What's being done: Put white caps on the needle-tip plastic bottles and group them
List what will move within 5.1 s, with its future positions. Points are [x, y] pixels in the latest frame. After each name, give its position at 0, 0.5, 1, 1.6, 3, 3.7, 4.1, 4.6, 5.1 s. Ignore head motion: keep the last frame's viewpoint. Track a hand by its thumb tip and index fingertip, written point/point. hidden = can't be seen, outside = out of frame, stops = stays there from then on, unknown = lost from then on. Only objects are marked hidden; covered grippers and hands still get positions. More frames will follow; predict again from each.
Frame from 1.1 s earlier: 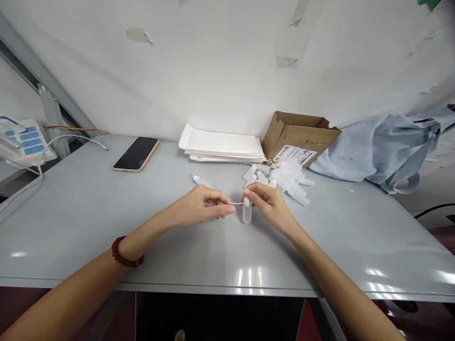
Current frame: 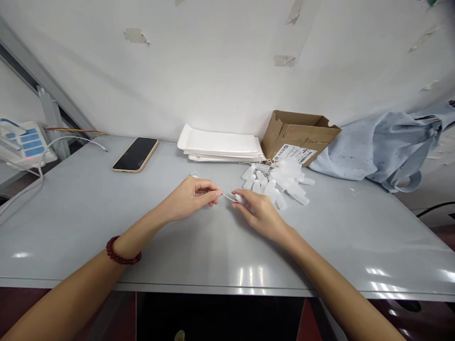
small translucent needle-tip bottle: [242, 200] [241, 206] [241, 208] [241, 209] [243, 209] [242, 210] [241, 213] [239, 215] [241, 209]
left hand: [223, 193]/[222, 201] [226, 200]/[223, 211] [226, 203]/[221, 215] [225, 203]/[220, 214] [226, 204]/[223, 215] [226, 205]/[225, 215] [225, 207]/[225, 217] [222, 210]/[226, 220] [224, 207]/[228, 209]
right hand: [235, 204]/[231, 195] [233, 210]/[227, 202] [234, 212]/[226, 206] [233, 213]/[226, 206] [237, 212]/[228, 206] [238, 213]/[228, 208] [238, 215]/[227, 209] [238, 218]/[227, 216] [240, 215]/[228, 208]

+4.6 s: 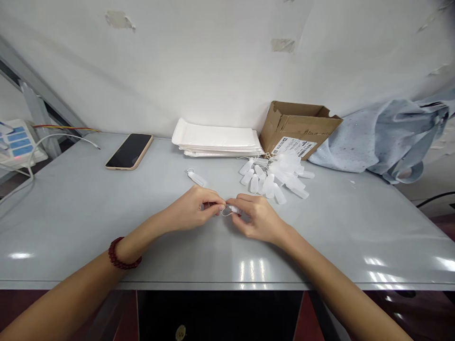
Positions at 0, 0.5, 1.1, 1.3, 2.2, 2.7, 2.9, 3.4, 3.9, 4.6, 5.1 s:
small translucent needle-tip bottle: [237, 211] [239, 205] [238, 202] [238, 204] [235, 208] [234, 204] [234, 204] [234, 206] [218, 193] [193, 195] [193, 195]
left hand: [220, 206]/[225, 216] [222, 203]/[226, 205] [223, 199]/[222, 207] [223, 202]/[221, 210] [222, 207]/[223, 215] [219, 198]/[216, 211] [222, 199]/[218, 212] [223, 203]/[221, 215] [202, 180]/[201, 192] [184, 168]/[181, 174] [206, 176]/[205, 182]
right hand: [236, 214]/[226, 212] [238, 210]/[226, 204] [239, 206]/[244, 211] [239, 208]/[242, 212] [236, 211]/[238, 214] [234, 207]/[237, 212] [235, 208]/[237, 212] [235, 209]/[236, 213] [240, 193]/[246, 189] [265, 177]/[272, 176] [260, 174]/[266, 168]

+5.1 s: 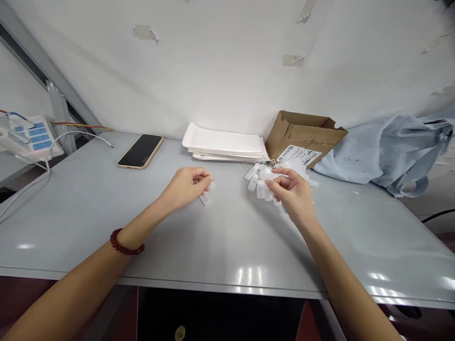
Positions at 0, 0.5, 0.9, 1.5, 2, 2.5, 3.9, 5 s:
small translucent needle-tip bottle: [271, 177] [246, 194] [242, 196] stops
left hand: [214, 178]/[212, 185] [227, 185]/[229, 181] [221, 175]/[222, 184] [224, 183]/[225, 190] [225, 185]/[225, 192] [226, 187]/[225, 194] [228, 193]/[225, 202] [227, 188]/[223, 195]
right hand: [266, 180]/[272, 174] [245, 199]/[245, 192] [241, 204]/[242, 196] [241, 204]/[241, 197] [240, 205]/[240, 199] [242, 204]/[239, 200] [239, 204]/[234, 197] [239, 203]/[234, 196]

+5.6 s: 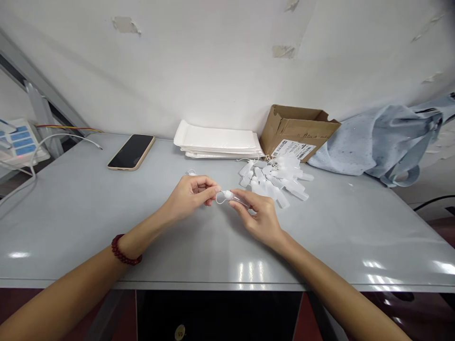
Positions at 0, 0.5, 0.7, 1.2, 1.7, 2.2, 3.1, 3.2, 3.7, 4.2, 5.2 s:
small translucent needle-tip bottle: [235, 198] [235, 196] [237, 194] [235, 196] [221, 186] [204, 191] stops
small translucent needle-tip bottle: hidden hidden hidden hidden hidden [257, 187] [242, 197] [243, 197] [240, 198] stops
left hand: [221, 188]/[217, 196] [222, 187]/[217, 196] [217, 173]/[219, 188] [222, 187]/[216, 197] [206, 176]/[205, 185] [193, 172]/[187, 180] [217, 184]/[215, 193] [217, 184]/[216, 192] [223, 193]/[221, 202] [222, 192]/[220, 203] [222, 195]/[219, 205]
right hand: [233, 202]/[227, 195] [234, 200]/[228, 193] [235, 198]/[229, 191] [233, 201]/[227, 194] [239, 192]/[236, 185] [255, 187]/[263, 188] [237, 199]/[238, 196] [237, 199]/[238, 196] [235, 202]/[235, 198] [235, 202]/[235, 198] [233, 205]/[235, 200]

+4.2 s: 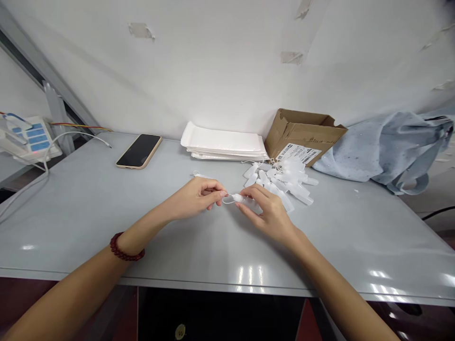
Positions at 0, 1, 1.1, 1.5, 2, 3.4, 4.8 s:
small translucent needle-tip bottle: [245, 201] [244, 202] [244, 202] [243, 204] [246, 202] [242, 206] [231, 184]
left hand: [228, 194]/[224, 204] [227, 197]/[224, 207] [228, 197]/[224, 208] [228, 200]/[223, 211] [229, 202]/[230, 206] [227, 204]/[225, 210] [217, 184]/[215, 189]
right hand: [240, 203]/[239, 200] [238, 207]/[239, 202] [238, 207]/[240, 204] [237, 208]/[238, 206] [238, 206]/[241, 203] [236, 209]/[237, 207] [238, 203]/[239, 183]

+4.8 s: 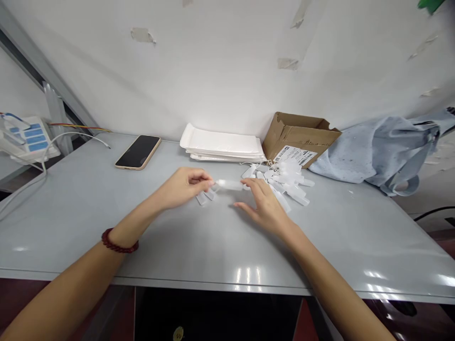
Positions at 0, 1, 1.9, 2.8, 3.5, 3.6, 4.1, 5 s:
small translucent needle-tip bottle: [230, 185] [216, 188] hidden hidden hidden hidden hidden hidden
left hand: [216, 184]/[214, 190] [205, 175]/[202, 183] [221, 188]/[221, 193] [223, 191]/[222, 198] [223, 191]/[219, 201] [222, 191]/[219, 201] [222, 194]/[221, 202] [224, 198]/[223, 202]
right hand: [236, 203]/[237, 184] [246, 194]/[240, 188] [244, 195]/[238, 188] [243, 196]/[237, 190] [244, 196]/[237, 190] [244, 197]/[237, 190] [243, 197]/[235, 192] [241, 198]/[233, 193]

